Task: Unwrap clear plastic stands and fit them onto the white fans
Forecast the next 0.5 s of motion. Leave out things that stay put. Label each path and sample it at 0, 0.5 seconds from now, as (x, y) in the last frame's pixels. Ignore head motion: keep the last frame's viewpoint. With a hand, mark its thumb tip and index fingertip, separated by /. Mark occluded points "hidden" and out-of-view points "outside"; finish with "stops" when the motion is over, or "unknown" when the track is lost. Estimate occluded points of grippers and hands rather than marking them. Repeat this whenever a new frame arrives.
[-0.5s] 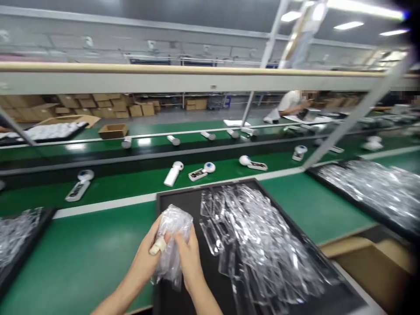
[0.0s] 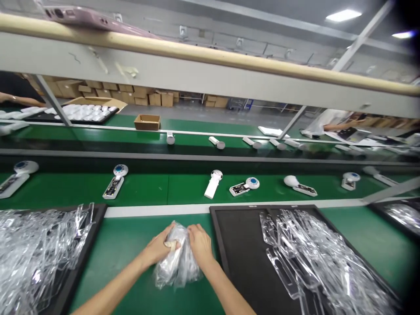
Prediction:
left hand: (178, 241)/(174, 223) (169, 232)/(168, 233)
right hand: (191, 231)/(186, 229) (202, 230)/(196, 234)

